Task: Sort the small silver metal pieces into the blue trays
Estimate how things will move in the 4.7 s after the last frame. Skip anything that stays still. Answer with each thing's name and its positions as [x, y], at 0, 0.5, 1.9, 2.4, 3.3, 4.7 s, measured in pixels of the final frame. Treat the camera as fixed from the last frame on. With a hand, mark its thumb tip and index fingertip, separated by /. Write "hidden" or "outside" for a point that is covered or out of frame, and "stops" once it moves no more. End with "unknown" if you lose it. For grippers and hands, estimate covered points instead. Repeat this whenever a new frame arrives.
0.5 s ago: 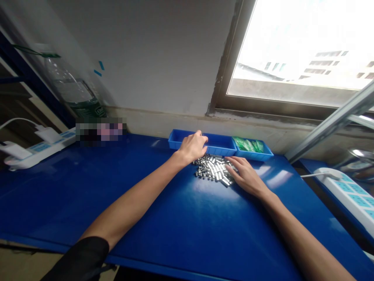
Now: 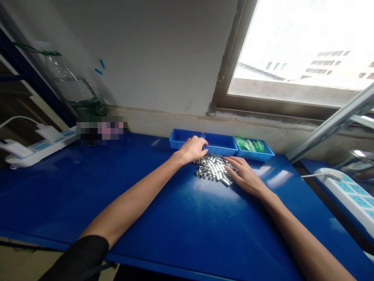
left hand: [208, 150]/[208, 145] [211, 151]/[212, 146] [199, 157]/[203, 154] [207, 162]/[209, 157] [207, 159]/[207, 160] [204, 162]/[206, 158]
right hand: [226, 168]/[222, 158] [224, 167]/[220, 158] [213, 162]/[210, 160] [211, 159]/[210, 159] [215, 160]/[212, 161] [218, 153]/[217, 152]

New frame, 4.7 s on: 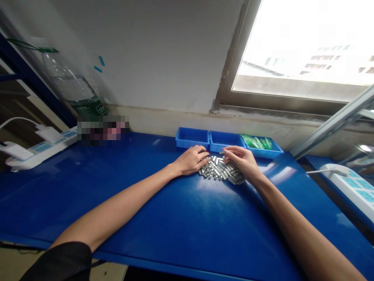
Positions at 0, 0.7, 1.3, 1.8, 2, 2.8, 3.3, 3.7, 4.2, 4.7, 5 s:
silver metal cylinder: [224, 150] [221, 142] stops
left hand: [210, 160]/[210, 157] [201, 156]/[204, 153] [201, 153]/[203, 153] [191, 158]/[196, 158] [192, 158]/[195, 158] [197, 138]/[196, 134] [190, 157]/[194, 157] [196, 155]/[196, 156] [200, 137]/[198, 135] [194, 156]/[202, 154] [194, 157]/[199, 156]
right hand: [224, 151]/[223, 150] [229, 151]/[226, 149] [227, 154]/[225, 154] [223, 157]/[221, 160] [223, 157]/[220, 160] [223, 157]/[220, 158] [223, 157]/[220, 158] [223, 157]/[220, 159] [221, 160]/[217, 158] stops

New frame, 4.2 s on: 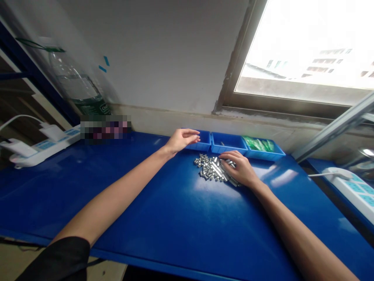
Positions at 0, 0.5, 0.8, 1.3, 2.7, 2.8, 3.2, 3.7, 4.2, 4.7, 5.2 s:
silver metal cylinder: hidden hidden hidden hidden hidden hidden hidden hidden [221, 156] [223, 154] [226, 145]
left hand: [202, 137]/[200, 135] [196, 157]/[203, 154] [196, 157]/[200, 157] [198, 157]/[206, 157] [201, 153]/[202, 152] [197, 157]/[199, 155] [194, 163]/[198, 159] [194, 161]/[196, 161] [199, 138]/[199, 131] [205, 153]/[211, 152] [202, 157]/[210, 159]
right hand: [223, 161]/[218, 159] [221, 162]/[216, 160] [222, 162]/[216, 160] [223, 162]/[218, 160] [226, 160]/[219, 157] [226, 160]/[219, 158] [225, 159]/[220, 156] [224, 158]/[220, 157] [222, 157]/[221, 156] [223, 155]/[221, 153] [229, 150]/[228, 144]

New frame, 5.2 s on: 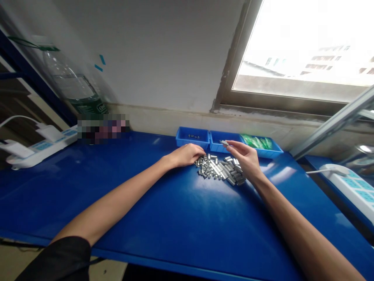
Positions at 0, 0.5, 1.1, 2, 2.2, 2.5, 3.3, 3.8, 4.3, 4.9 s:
short silver metal piece: hidden [198, 153] [201, 139] hidden hidden hidden hidden hidden hidden hidden
silver metal cylinder: hidden hidden hidden hidden hidden hidden [220, 156] [224, 143] hidden hidden
left hand: [200, 156]/[208, 157] [196, 154]/[199, 156] [203, 138]/[202, 136] [198, 158]/[204, 158] [197, 157]/[202, 156] [203, 145]/[200, 143] [199, 153]/[210, 154] [199, 156]/[205, 157] [196, 156]/[198, 157] [201, 136]/[200, 130]
right hand: [227, 148]/[226, 143] [227, 153]/[225, 153] [225, 156]/[221, 156] [218, 164]/[211, 159] [217, 165]/[211, 161] [217, 164]/[211, 162] [223, 156]/[221, 160] [229, 151]/[227, 139] [226, 154]/[223, 148] [214, 164]/[206, 159]

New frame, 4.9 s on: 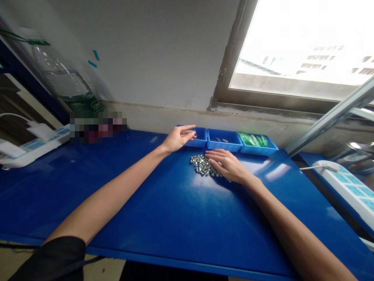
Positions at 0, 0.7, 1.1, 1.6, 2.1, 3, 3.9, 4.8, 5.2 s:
silver metal cylinder: hidden [216, 154] [216, 151] [223, 138] hidden hidden hidden hidden hidden
left hand: [198, 134]/[198, 128] [201, 145]/[204, 145] [201, 151]/[204, 151] [195, 158]/[201, 157] [195, 157]/[199, 156] [198, 136]/[198, 134] [191, 159]/[196, 156] [190, 156]/[197, 156] [192, 151]/[201, 152]
right hand: [211, 162]/[204, 157] [218, 155]/[212, 154] [218, 154]/[212, 151] [224, 146]/[224, 137] [225, 148]/[221, 147] [220, 159]/[214, 156] [216, 156]/[216, 155] [225, 146]/[223, 145] [222, 150]/[220, 150]

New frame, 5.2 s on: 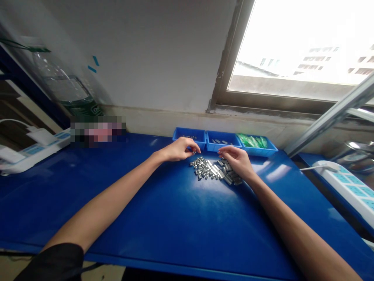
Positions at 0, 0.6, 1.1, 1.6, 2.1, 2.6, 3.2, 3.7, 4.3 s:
silver metal cylinder: hidden hidden [218, 157] [221, 149] [221, 144] hidden hidden hidden hidden
left hand: [192, 154]/[200, 154] [197, 147]/[202, 147] [197, 150]/[203, 152] [197, 155]/[202, 156] [196, 159]/[206, 160] [194, 160]/[198, 159] [194, 160]/[197, 159] [196, 161]/[196, 159] [198, 163]/[193, 159]
right hand: [222, 152]/[219, 152] [222, 158]/[221, 157] [221, 159]/[215, 156] [221, 151]/[217, 150] [223, 148]/[223, 143] [224, 149]/[221, 148] [223, 152]/[220, 151] stops

